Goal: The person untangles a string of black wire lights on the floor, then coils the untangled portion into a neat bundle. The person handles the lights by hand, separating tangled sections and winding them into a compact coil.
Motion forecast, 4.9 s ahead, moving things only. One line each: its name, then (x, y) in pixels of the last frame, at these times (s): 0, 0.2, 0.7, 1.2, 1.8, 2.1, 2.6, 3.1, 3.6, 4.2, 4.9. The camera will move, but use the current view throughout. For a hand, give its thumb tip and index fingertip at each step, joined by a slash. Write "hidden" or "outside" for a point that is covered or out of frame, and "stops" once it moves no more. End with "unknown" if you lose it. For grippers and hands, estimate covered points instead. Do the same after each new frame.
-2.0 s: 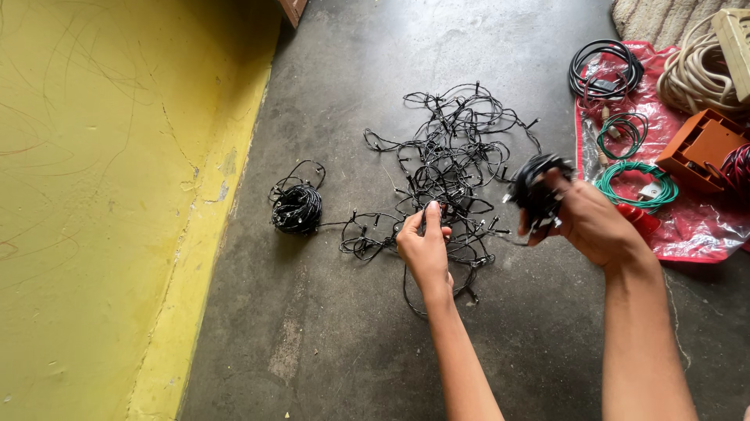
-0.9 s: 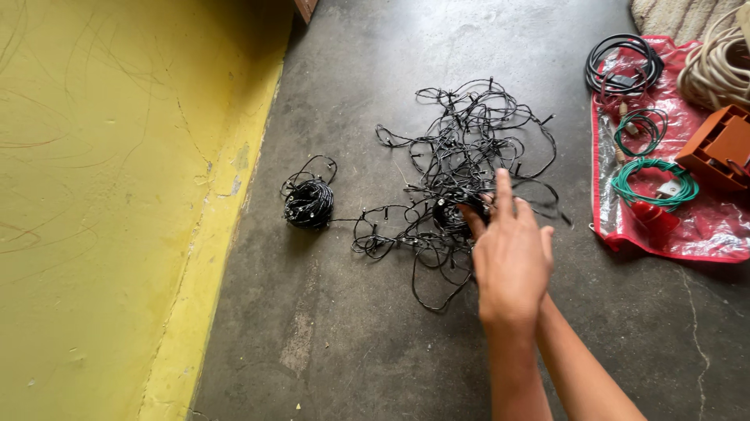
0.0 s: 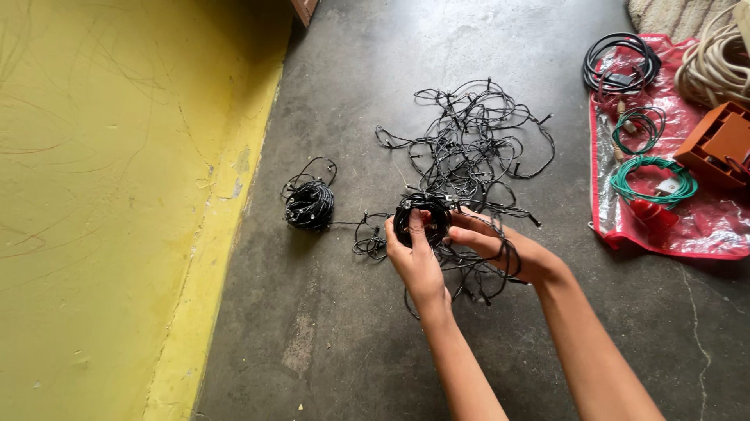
black string lights, partly coiled: (422, 219) (416, 220) (368, 220) (377, 201) (385, 199) (386, 198) (376, 199) (266, 275) (269, 269) (482, 222) (509, 216)
left hand: (413, 209)/(420, 210) (405, 212)/(412, 212) (354, 219)/(362, 214) (358, 205)/(371, 198) (365, 200)/(378, 194) (367, 199)/(380, 192) (357, 200)/(368, 189) (246, 283)/(242, 260) (255, 278)/(249, 255) (466, 224)/(472, 198) (510, 196)/(506, 174)
right hand: (454, 232)/(432, 218) (469, 238)/(448, 222) (549, 212)/(539, 217) (532, 181)/(539, 186) (517, 285)/(483, 284) (553, 205)/(548, 196) (493, 227)/(494, 211) (489, 185)/(480, 184) (526, 169)/(505, 154) (475, 232)/(457, 189) (511, 210)/(498, 181)

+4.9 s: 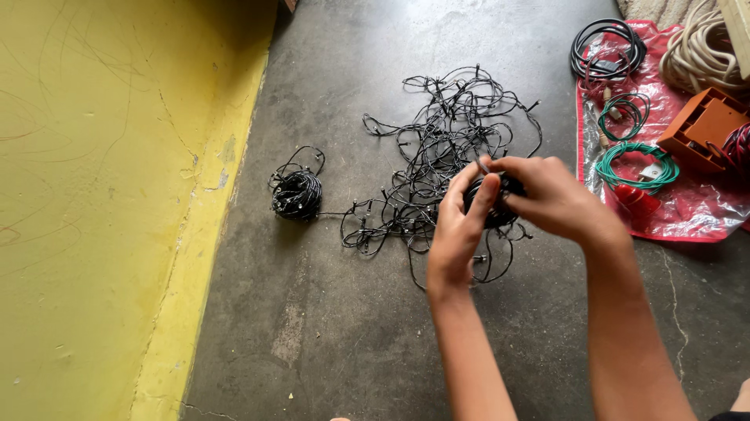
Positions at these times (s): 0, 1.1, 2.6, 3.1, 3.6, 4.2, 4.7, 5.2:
black string lights, partly coiled: (495, 199) (587, 145) (508, 230) (545, 210) (537, 181) (601, 150) (621, 146) (521, 186)
left hand: (495, 177)/(491, 156) (473, 241)/(452, 213) (389, 230)/(388, 216) (341, 229)/(336, 215) (436, 218)/(430, 210) (337, 217)/(354, 219) (373, 242)/(354, 193) (536, 193)/(487, 132)
right hand: (497, 193)/(484, 164) (592, 148)/(587, 139) (507, 234)/(495, 217) (541, 213)/(538, 195) (542, 181)/(536, 170) (597, 152)/(607, 133) (615, 150)/(630, 129) (528, 187)/(510, 161)

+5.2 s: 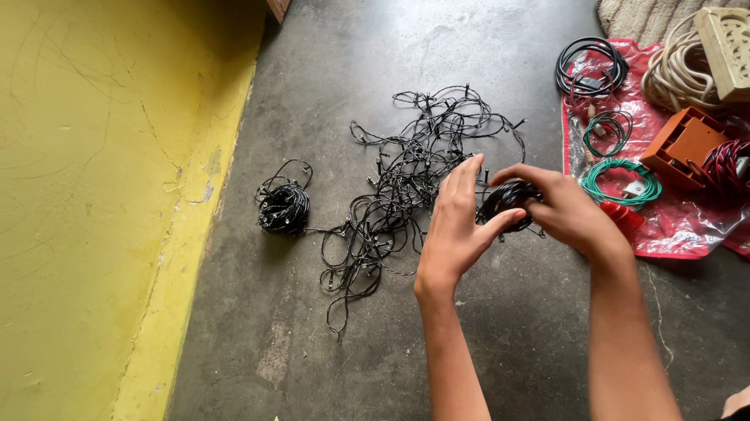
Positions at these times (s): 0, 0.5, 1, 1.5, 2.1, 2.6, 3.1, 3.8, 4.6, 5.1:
black string lights, partly coiled: (511, 205) (479, 214) (473, 213) (459, 213) (402, 218) (411, 229) (383, 227) (430, 238) (423, 236) (449, 254)
left hand: (526, 215)/(477, 153) (477, 203)/(465, 197) (471, 198)/(474, 198) (446, 206)/(463, 211) (368, 202)/(401, 211) (386, 198)/(408, 218) (366, 211)/(400, 218) (399, 209)/(430, 227) (392, 212)/(441, 231) (449, 246)/(464, 252)
right hand: (518, 206)/(500, 180) (486, 213)/(477, 163) (485, 200)/(471, 185) (468, 197)/(453, 188) (460, 234)/(461, 244) (488, 191)/(485, 194) (445, 252)/(435, 239) (466, 215)/(463, 229) (451, 218)/(447, 206) (455, 217)/(441, 235)

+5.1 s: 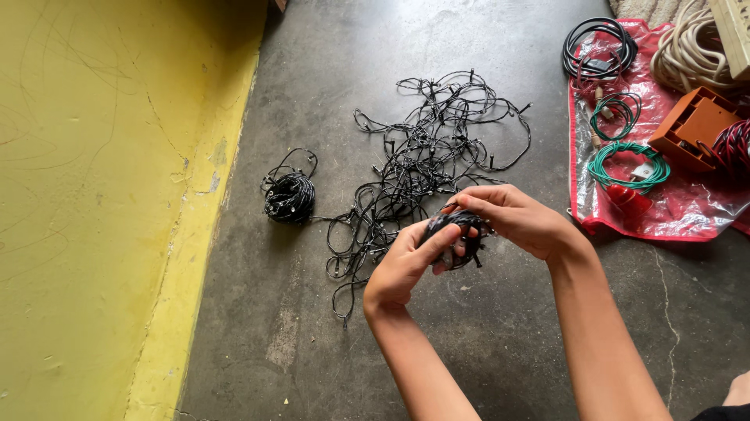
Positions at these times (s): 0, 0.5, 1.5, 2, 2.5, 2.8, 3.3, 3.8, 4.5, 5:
black string lights, partly coiled: (455, 237) (452, 236) (357, 208) (448, 233) (414, 202) (360, 196) (445, 212) (455, 225) (348, 207) (302, 234)
left hand: (455, 229)/(469, 235) (432, 224)/(457, 232) (318, 212)/(349, 194) (422, 209)/(460, 234) (383, 194)/(405, 186) (309, 215)/(345, 180) (422, 193)/(460, 210) (431, 207)/(460, 215) (333, 201)/(336, 180) (281, 238)/(288, 220)
right hand: (460, 200)/(446, 220) (466, 209)/(448, 219) (473, 225)/(476, 227) (457, 195)/(451, 182) (469, 203)/(472, 200) (464, 209)/(472, 207) (471, 200)/(464, 183) (474, 202)/(463, 207) (464, 199)/(455, 189) (539, 150)/(532, 144)

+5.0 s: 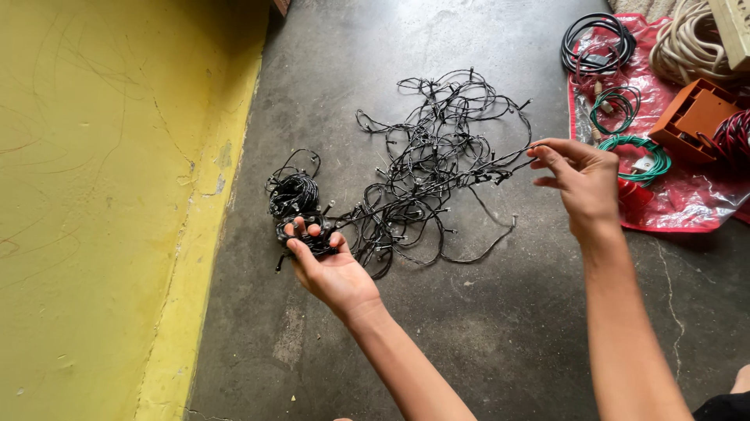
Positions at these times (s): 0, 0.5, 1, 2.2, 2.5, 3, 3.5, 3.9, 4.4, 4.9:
black string lights, partly coiled: (307, 236) (356, 205) (366, 210) (424, 243) (407, 242) (389, 230) (385, 229) (368, 227) (375, 226) (412, 224)
left hand: (287, 240)/(293, 223) (344, 197)/(360, 184) (326, 215)/(358, 192) (415, 214)/(424, 252) (404, 212)/(416, 245) (381, 203)/(402, 233) (380, 201)/(401, 231) (350, 207)/(379, 222) (360, 203)/(388, 228) (389, 200)/(420, 221)
right hand: (543, 149)/(536, 143) (530, 193)/(501, 177) (438, 242)/(438, 241) (447, 228)/(446, 247) (466, 223)/(455, 216) (472, 199)/(464, 193) (469, 200)/(469, 176) (493, 182)/(490, 169) (573, 195)/(560, 179) (436, 213)/(429, 210)

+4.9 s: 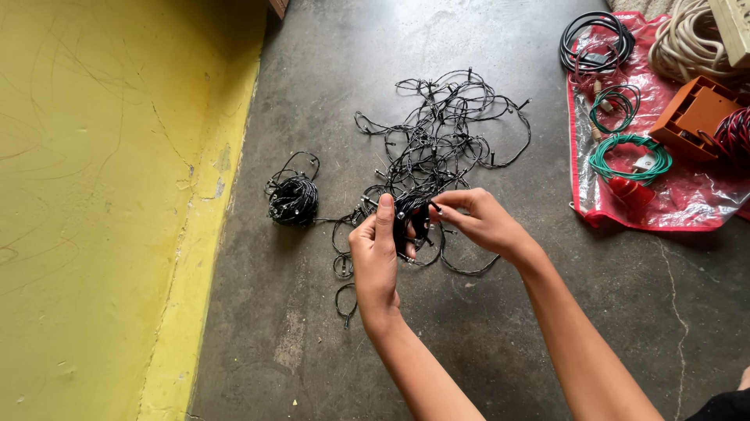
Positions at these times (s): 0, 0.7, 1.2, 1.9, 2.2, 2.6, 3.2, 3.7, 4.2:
black string lights, partly coiled: (408, 221) (402, 229) (384, 231) (385, 229) (423, 228) (431, 235) (432, 231) (430, 215) (449, 206)
left hand: (383, 197)/(415, 218) (372, 199)/(407, 222) (351, 211)/(383, 228) (332, 218)/(399, 213) (439, 225)/(435, 221) (395, 208)/(453, 228) (427, 221)/(436, 217) (420, 199)/(423, 203) (439, 212)/(447, 209)
right hand: (432, 210)/(425, 207) (448, 216)/(436, 214) (475, 194)/(457, 203) (445, 231)/(431, 222) (447, 236)/(437, 221) (443, 220)/(437, 204) (462, 221)/(430, 219) (447, 204)/(435, 208) (465, 195)/(448, 182)

